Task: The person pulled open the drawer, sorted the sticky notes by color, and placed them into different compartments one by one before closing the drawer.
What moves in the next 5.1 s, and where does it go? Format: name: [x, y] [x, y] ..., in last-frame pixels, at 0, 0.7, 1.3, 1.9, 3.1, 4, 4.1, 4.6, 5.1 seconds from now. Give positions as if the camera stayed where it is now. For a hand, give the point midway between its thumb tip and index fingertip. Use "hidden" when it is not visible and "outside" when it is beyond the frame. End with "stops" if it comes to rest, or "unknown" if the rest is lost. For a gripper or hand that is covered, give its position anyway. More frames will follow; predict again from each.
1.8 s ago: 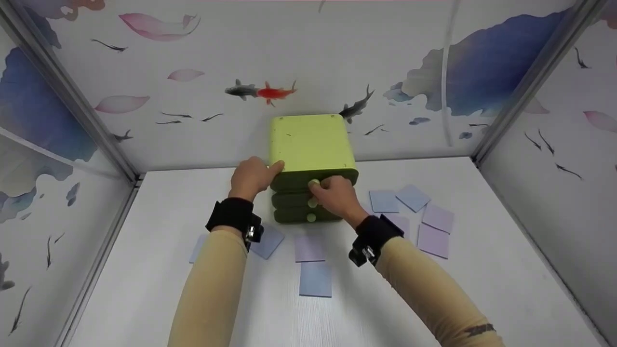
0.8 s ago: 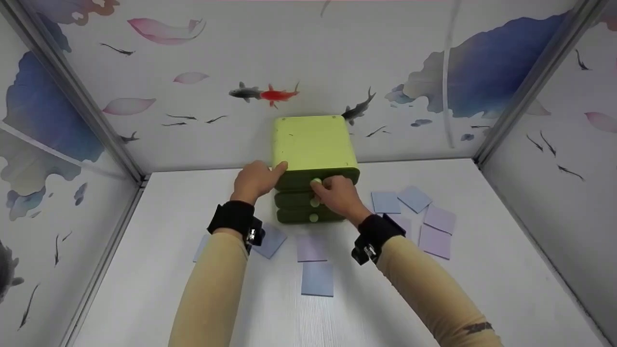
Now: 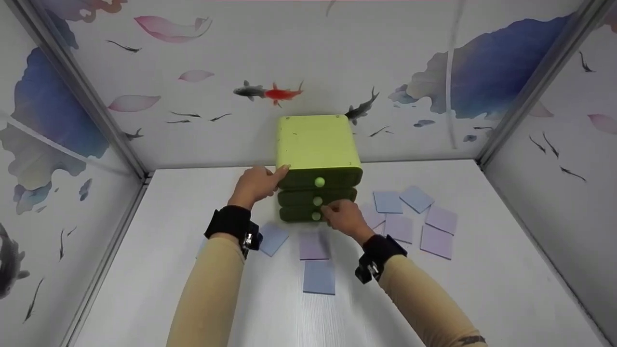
dark green drawer: [316, 197] [312, 196] [313, 196] [316, 199] [317, 207] [317, 211] [318, 213] [319, 216] [319, 218]
right hand: [328, 213] [320, 208] [321, 211] [321, 217] [323, 231] [323, 240] [323, 243] [324, 251] [325, 257]

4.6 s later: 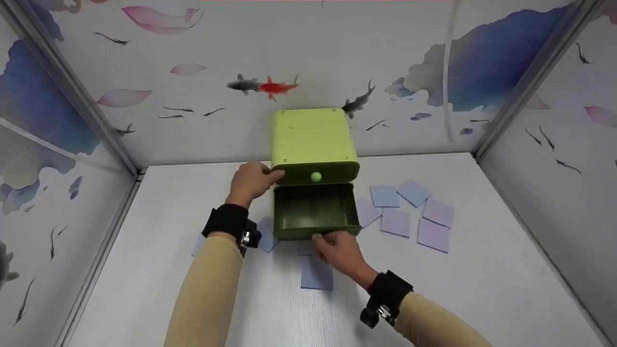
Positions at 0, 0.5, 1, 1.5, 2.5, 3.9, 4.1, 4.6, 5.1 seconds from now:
right hand: [321, 247] [323, 253] [322, 253] [323, 257] [373, 255] [393, 223] stops

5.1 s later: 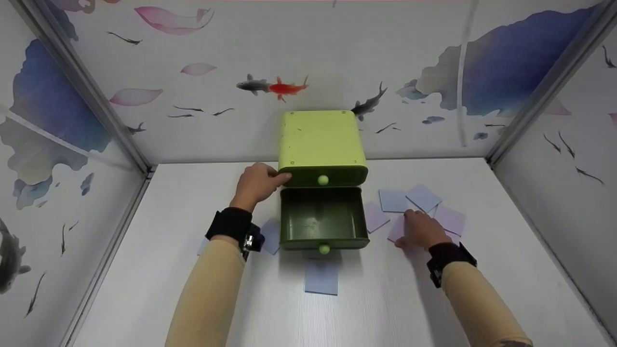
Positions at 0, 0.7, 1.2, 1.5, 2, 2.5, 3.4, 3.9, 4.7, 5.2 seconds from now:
purple sticky note pad: [398, 230] [403, 236] [404, 238] [405, 234] [399, 223] [384, 217] [335, 219] [316, 222] [301, 227] [297, 229]
right hand: [404, 231] [409, 226] [413, 222] [414, 217] [404, 206] [385, 200] [335, 205] [315, 209] [302, 217] [301, 218]

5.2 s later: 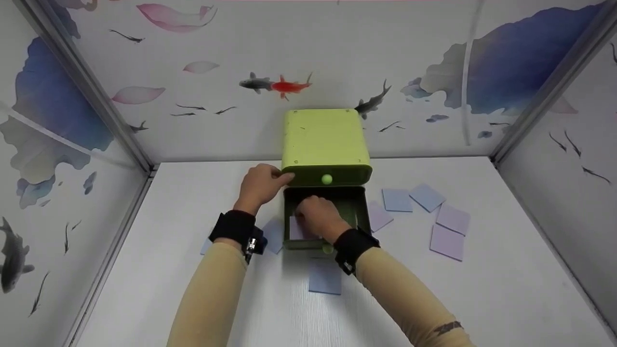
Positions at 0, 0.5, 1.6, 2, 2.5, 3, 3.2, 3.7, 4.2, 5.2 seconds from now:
right hand: [305, 217] [308, 219] [341, 216] [373, 214] [426, 218] [443, 234] [443, 236] [443, 237] [442, 241] [443, 242]

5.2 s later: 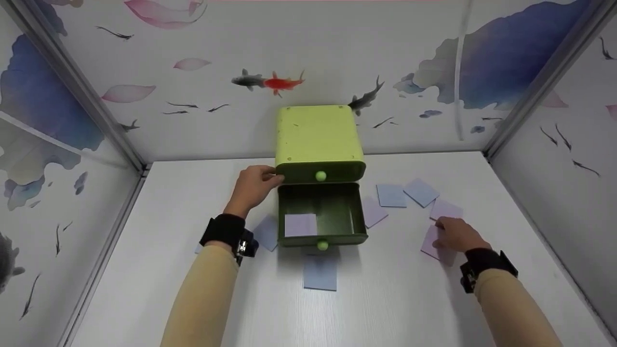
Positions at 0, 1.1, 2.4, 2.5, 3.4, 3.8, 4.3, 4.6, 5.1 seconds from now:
purple sticky note pad: [435, 246] [415, 228] [343, 208] [340, 210] [331, 223] stops
right hand: [437, 237] [413, 213] [339, 194] [336, 195] [328, 214] [328, 215] [330, 216] [332, 216] [338, 214]

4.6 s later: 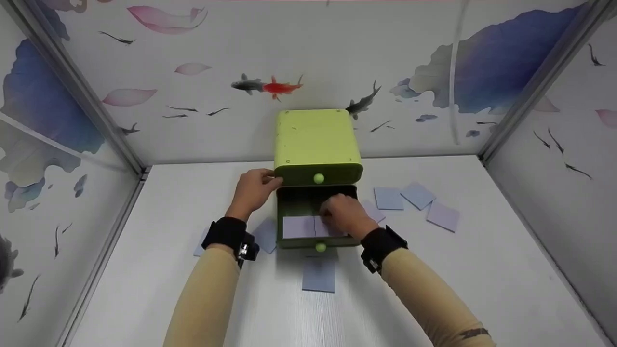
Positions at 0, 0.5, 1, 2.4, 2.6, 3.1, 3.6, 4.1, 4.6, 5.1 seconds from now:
right hand: [330, 218] [336, 216] [355, 208] [377, 216] [373, 215] [368, 210] [369, 212] [370, 214] [372, 218] [376, 217]

